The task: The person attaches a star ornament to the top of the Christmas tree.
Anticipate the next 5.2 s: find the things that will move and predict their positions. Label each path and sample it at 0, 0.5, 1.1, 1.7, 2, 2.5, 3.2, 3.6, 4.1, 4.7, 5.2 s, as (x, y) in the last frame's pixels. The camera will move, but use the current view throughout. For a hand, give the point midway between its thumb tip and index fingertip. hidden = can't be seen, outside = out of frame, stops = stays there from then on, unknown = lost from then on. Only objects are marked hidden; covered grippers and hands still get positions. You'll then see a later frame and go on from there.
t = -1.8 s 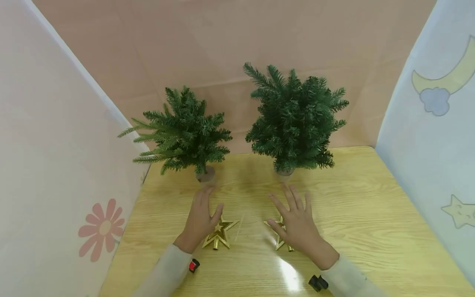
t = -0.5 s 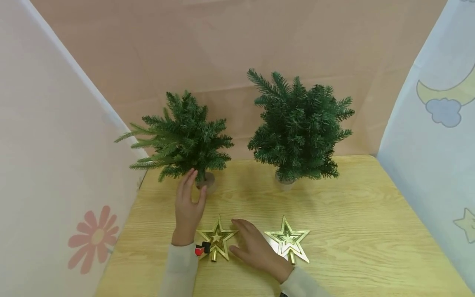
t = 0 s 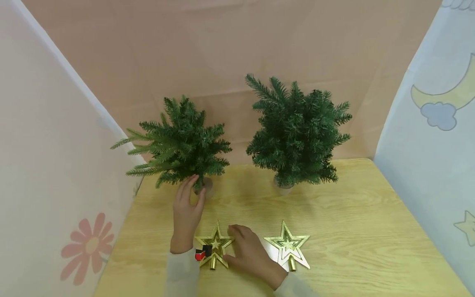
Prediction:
right hand: (228, 245) (225, 249) (227, 254) (225, 255) (226, 253) (227, 251) (227, 251) (228, 249) (231, 247) (233, 243) (236, 240)

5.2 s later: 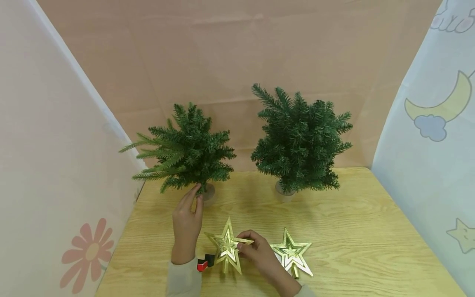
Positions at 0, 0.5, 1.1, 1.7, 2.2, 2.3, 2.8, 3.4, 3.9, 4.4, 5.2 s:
gold star tree topper: (228, 245) (234, 234) (237, 227) (237, 213) (238, 198) (237, 197) (232, 179) (223, 161) (214, 143) (209, 119) (180, 81)
right hand: (240, 245) (247, 236) (251, 228) (252, 213) (253, 196) (253, 193) (249, 176) (242, 155) (232, 133) (227, 111) (200, 76)

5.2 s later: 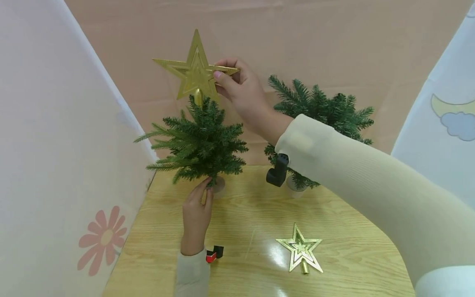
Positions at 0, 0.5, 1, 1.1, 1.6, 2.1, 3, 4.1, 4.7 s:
gold star tree topper: (197, 72) (195, 75) (193, 81) (194, 82) (194, 87) (192, 91) (188, 95) (189, 93) (194, 91)
right hand: (218, 67) (214, 70) (213, 74) (213, 76) (212, 80) (209, 83) (206, 85) (206, 82) (211, 80)

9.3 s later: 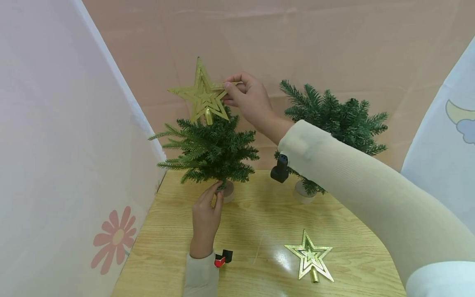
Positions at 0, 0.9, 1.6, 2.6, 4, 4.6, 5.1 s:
left hand: (225, 188) (225, 188) (226, 188) (226, 189) (235, 191) (273, 194) (285, 190)
right hand: (228, 82) (231, 83) (231, 84) (245, 85) (327, 164) (350, 214) (343, 229)

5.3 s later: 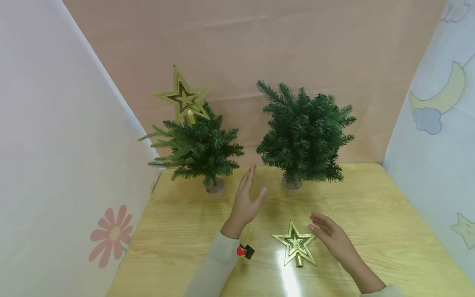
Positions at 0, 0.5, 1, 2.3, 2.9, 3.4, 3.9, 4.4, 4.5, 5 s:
left hand: (264, 177) (267, 163) (270, 163) (272, 163) (272, 164) (271, 165) (270, 168) stops
right hand: (317, 222) (320, 235) (318, 247) (309, 248) (303, 251) (303, 253) (303, 254) stops

